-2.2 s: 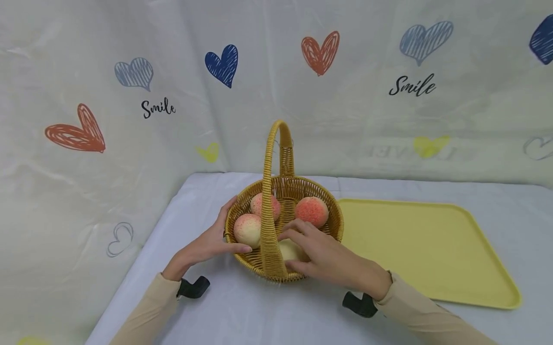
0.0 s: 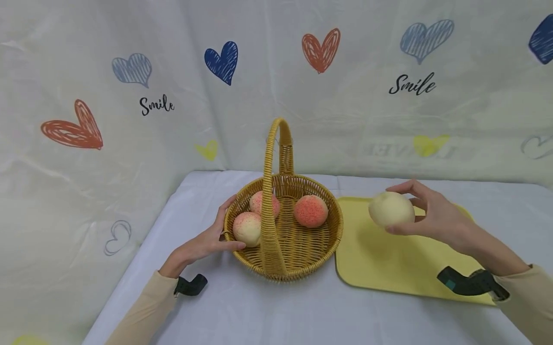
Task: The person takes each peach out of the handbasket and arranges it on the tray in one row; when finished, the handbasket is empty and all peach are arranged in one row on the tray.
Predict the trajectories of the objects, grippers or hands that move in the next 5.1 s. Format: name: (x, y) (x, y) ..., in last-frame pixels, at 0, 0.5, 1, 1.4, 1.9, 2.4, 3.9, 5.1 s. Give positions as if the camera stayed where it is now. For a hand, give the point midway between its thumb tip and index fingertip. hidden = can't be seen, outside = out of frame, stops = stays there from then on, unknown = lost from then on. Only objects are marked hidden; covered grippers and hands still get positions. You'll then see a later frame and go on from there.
cream and pink peach: (391, 212) (373, 229) (357, 227) (354, 227) (356, 227) (359, 222) stops
reddish pink peach: (310, 211) (310, 211) (310, 211) (310, 211) (310, 211) (310, 211) (307, 219) (305, 237)
right hand: (396, 213) (377, 233) (355, 231) (356, 230) (355, 230) (363, 202) (309, 224) (305, 243)

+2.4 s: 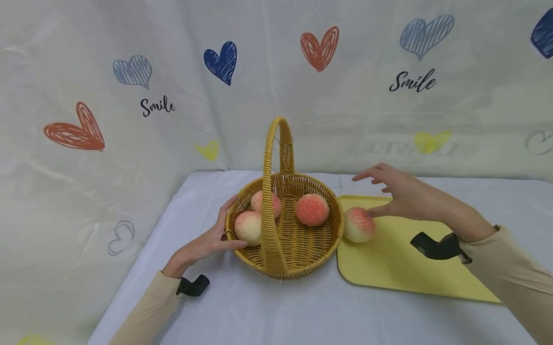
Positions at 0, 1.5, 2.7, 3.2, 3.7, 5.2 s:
reddish pink peach: (312, 210) (308, 217) (306, 235) (307, 235) (346, 215) (397, 228)
right hand: (364, 200) (310, 223) (306, 242) (310, 239) (346, 218) (397, 230)

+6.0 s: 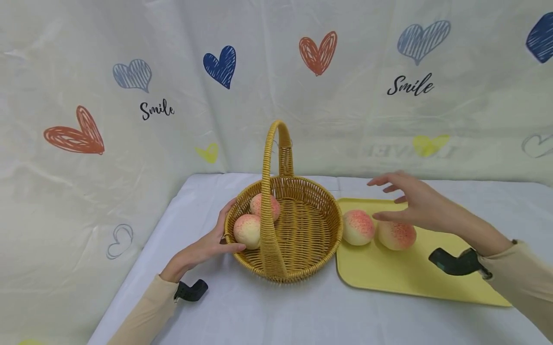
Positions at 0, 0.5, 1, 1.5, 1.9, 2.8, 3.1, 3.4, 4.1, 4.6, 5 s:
pink speckled peach: (265, 208) (265, 208) (262, 206) (277, 206) (278, 209) (286, 217) (292, 222) (302, 210) (422, 207) (453, 234) (436, 233)
right hand: (380, 202) (302, 204) (267, 219) (282, 208) (280, 209) (286, 221) (293, 229) (306, 217) (417, 217) (450, 237) (430, 235)

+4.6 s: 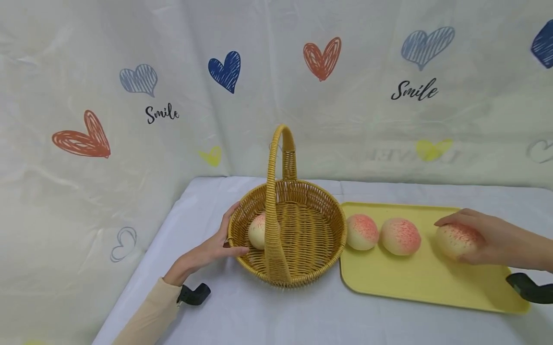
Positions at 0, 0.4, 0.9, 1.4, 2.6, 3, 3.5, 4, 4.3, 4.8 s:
pink speckled peach: (458, 241) (440, 239) (435, 238) (438, 239) stops
pale cream peach: (263, 232) (263, 232) (263, 232) (263, 232) (262, 232) (267, 233) (272, 233) (277, 244) (284, 250) (321, 228)
right hand: (455, 243) (435, 241) (429, 241) (433, 240) (264, 240) (268, 239) (273, 241) (278, 258) (286, 258) (329, 238)

